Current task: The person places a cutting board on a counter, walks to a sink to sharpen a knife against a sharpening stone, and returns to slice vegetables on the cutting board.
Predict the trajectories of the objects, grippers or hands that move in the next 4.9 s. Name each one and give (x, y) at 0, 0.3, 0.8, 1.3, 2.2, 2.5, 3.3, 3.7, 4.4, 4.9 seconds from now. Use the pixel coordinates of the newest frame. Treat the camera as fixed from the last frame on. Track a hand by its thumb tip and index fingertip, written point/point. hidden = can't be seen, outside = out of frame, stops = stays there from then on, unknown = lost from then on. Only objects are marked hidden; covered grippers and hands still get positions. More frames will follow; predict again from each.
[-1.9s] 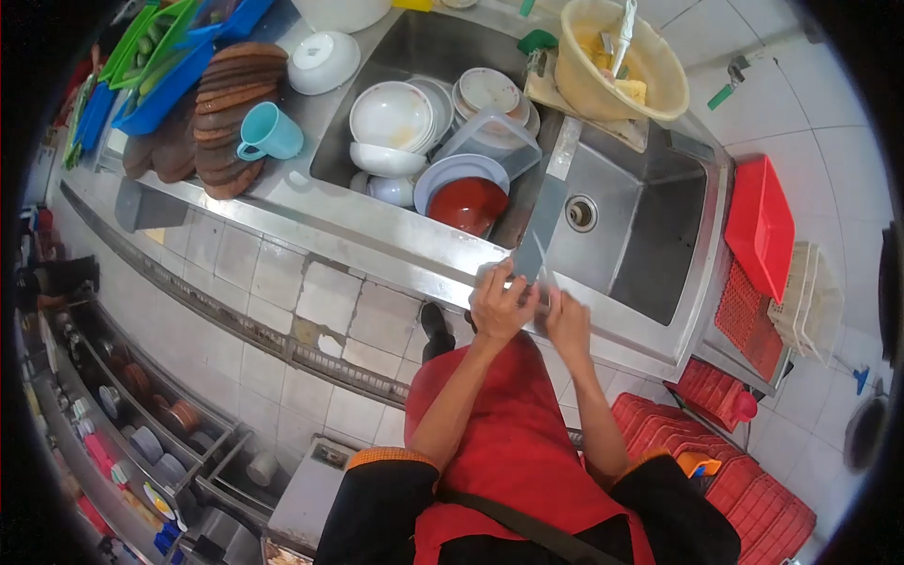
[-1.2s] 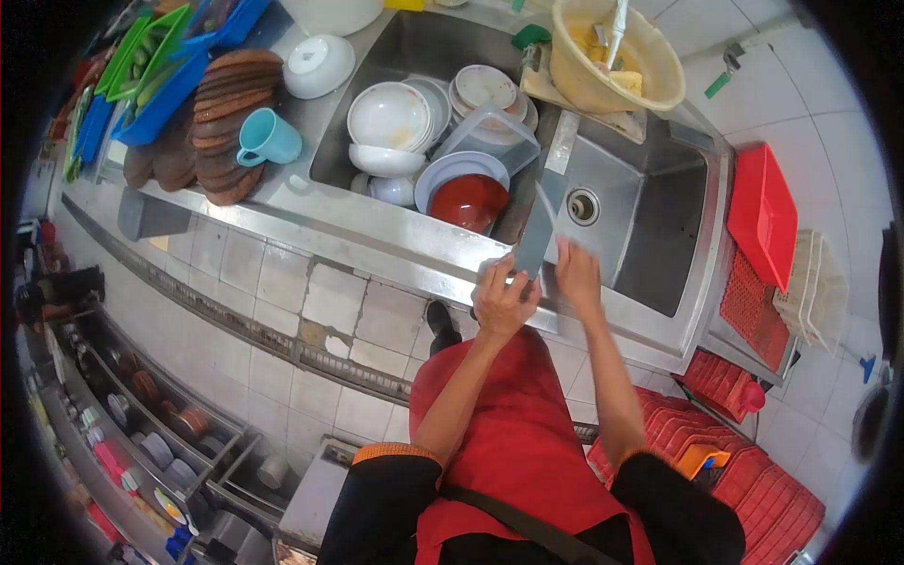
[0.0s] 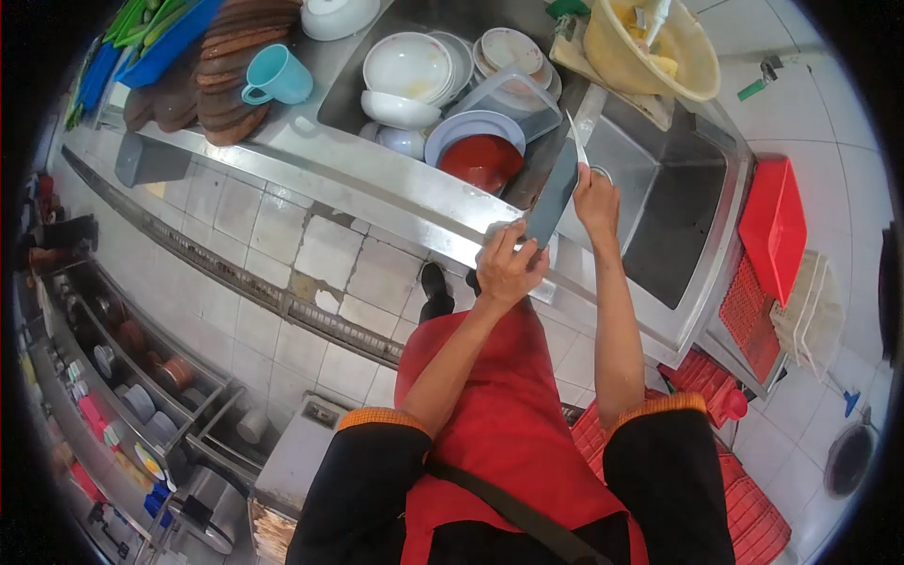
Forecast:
blue-handled knife: (582, 158) (561, 256) (576, 155) (576, 165) (560, 230) (557, 242) (572, 176) (556, 265) (585, 166) (574, 182)
right hand: (580, 176)/(579, 191) (564, 259)/(561, 271) (578, 182)/(582, 165) (577, 195)/(576, 177) (565, 255)/(566, 238) (563, 258)/(564, 240) (574, 206)/(575, 187) (562, 285)/(566, 263) (588, 192)/(587, 178) (575, 210)/(579, 190)

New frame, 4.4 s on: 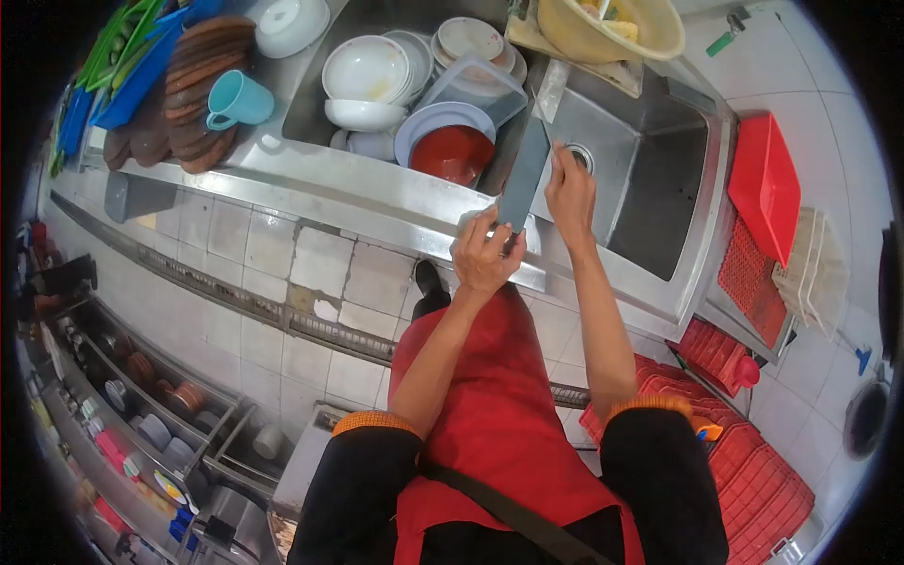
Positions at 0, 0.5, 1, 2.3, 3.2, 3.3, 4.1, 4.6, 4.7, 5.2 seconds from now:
blue-handled knife: (551, 143) (542, 160) (534, 192) (539, 146) (534, 179) (537, 146) (533, 195) (532, 176) (530, 220) (541, 195)
right hand: (557, 169)/(555, 155) (547, 189)/(548, 168) (542, 217)/(543, 196) (542, 158)/(543, 147) (540, 196)/(540, 183) (542, 159)/(542, 148) (536, 211)/(538, 194) (539, 194)/(539, 181) (535, 233)/(535, 218) (547, 217)/(549, 201)

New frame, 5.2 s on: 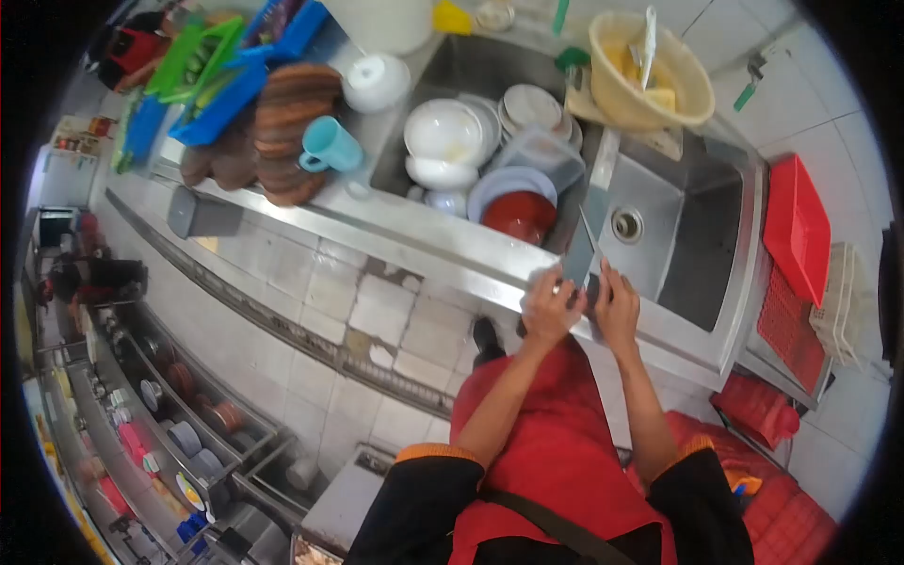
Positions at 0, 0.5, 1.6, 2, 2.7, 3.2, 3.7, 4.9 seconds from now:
blue-handled knife: (599, 254) (601, 230) (605, 252) (599, 319) (619, 260) (593, 286) (597, 312) (598, 225)
right hand: (604, 275)/(605, 260) (610, 236)/(609, 240) (609, 272)/(610, 261) (607, 318)/(603, 320) (623, 258)/(623, 265) (599, 302)/(601, 297) (603, 313)/(604, 319) (603, 246)/(604, 245)

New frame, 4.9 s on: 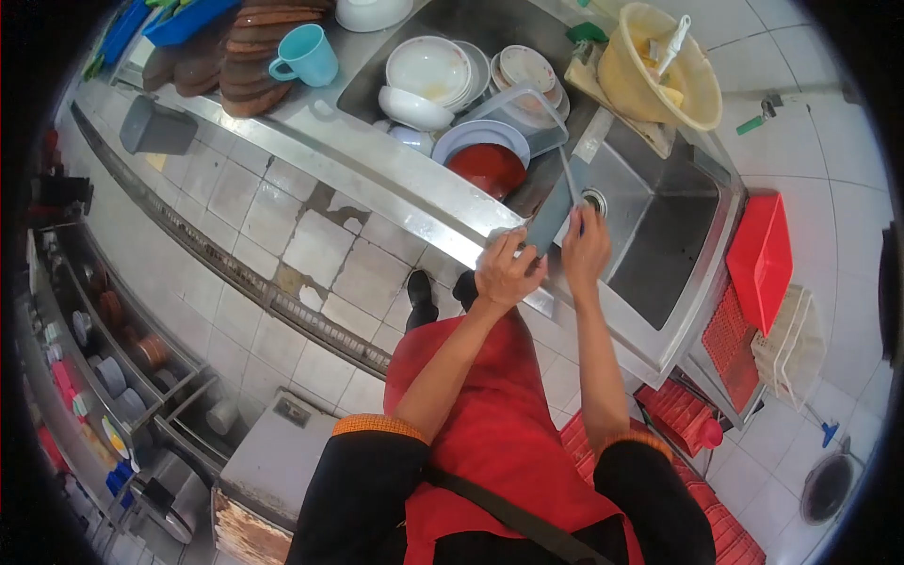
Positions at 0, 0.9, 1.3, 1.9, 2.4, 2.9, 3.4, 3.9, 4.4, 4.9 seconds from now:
blue-handled knife: (575, 196) (565, 277) (573, 186) (590, 345) (571, 387) (682, 312) (726, 258) (690, 185) (690, 149) (680, 207)
gray sharpening stone: (552, 210) (557, 207) (558, 208) (571, 216) stops
left hand: (540, 259)/(530, 252) (540, 257)/(533, 251) (542, 258)/(534, 250) (563, 257)/(554, 252) (593, 374)/(608, 362) (726, 280)/(710, 291) (762, 187)/(739, 207) (776, 118)/(766, 99) (745, 141)/(738, 138) (728, 146)/(718, 155)
right hand: (576, 219)/(577, 218) (578, 269)/(566, 282) (580, 201)/(582, 205) (613, 355)/(588, 362) (598, 397)/(567, 410) (706, 295)/(665, 349) (738, 242)/(718, 289) (699, 191)/(674, 198) (697, 147)/(682, 146) (679, 203)/(677, 201)

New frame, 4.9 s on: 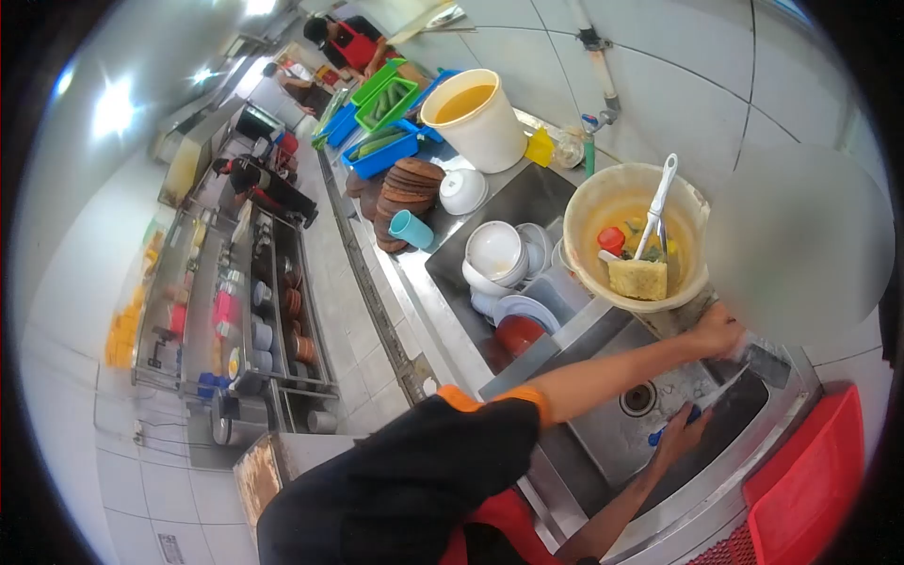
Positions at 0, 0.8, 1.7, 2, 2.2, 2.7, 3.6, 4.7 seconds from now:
blue-handled knife: (699, 410) (784, 226) (733, 512) (672, 437) (614, 415) (420, 370) (301, 263) (333, 162)
gray sharpening stone: (518, 369) (529, 362) (777, 355) (761, 349) (761, 349) (761, 349) hidden hidden
left hand: (748, 326)/(732, 341) (521, 387)/(511, 366) (754, 368)/(762, 338) (682, 416)/(665, 411) (622, 403)/(609, 395) (493, 341)/(483, 334) (330, 250)/(326, 254) (333, 240)/(335, 238)
right hand: (695, 404)/(701, 402) (778, 255)/(794, 237) (721, 484)/(711, 501) (655, 425)/(667, 434) (584, 409)/(607, 412) (405, 359)/(424, 361) (296, 263)/(303, 254) (327, 167)/(332, 172)

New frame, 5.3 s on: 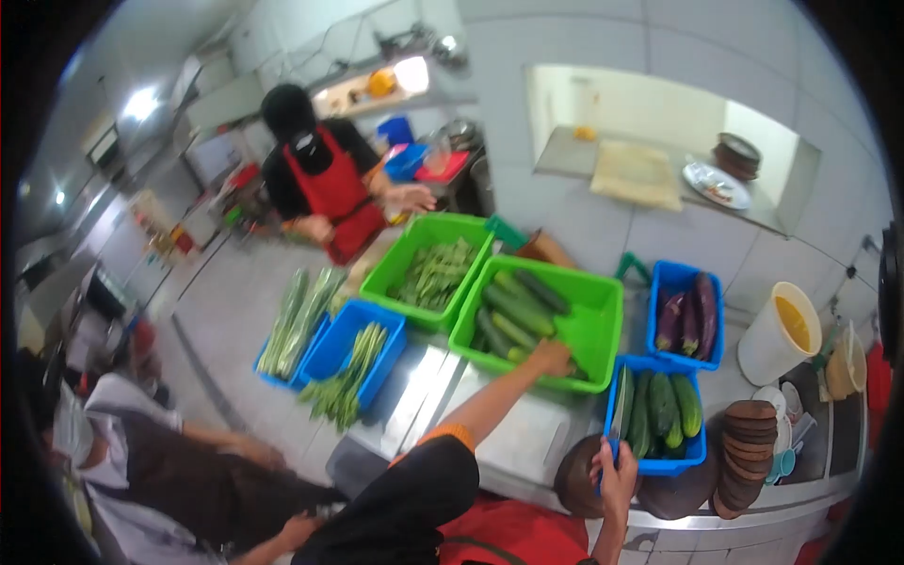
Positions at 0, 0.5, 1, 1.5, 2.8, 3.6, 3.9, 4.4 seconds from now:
blue-handled knife: (617, 428) (611, 430) (599, 432) (539, 459) (528, 427) (529, 456) (529, 470) (538, 462)
green cucumber: (554, 366) (562, 369) (500, 419) (482, 417) (487, 418) (481, 421) (479, 413) (474, 415)
left hand: (576, 369)/(573, 347) (578, 379)/(570, 361) (510, 442)/(522, 418) (511, 437)/(525, 418) (515, 431)/(525, 415) (514, 437)/(525, 418) (515, 422)/(522, 400) (457, 429)/(449, 408)
right hand: (604, 445)/(600, 443) (591, 447)/(592, 441) (587, 443)/(579, 449) (535, 468)/(542, 473) (526, 438)/(530, 443) (526, 466)/(533, 469) (524, 485)/(534, 487) (532, 472)/(540, 475)

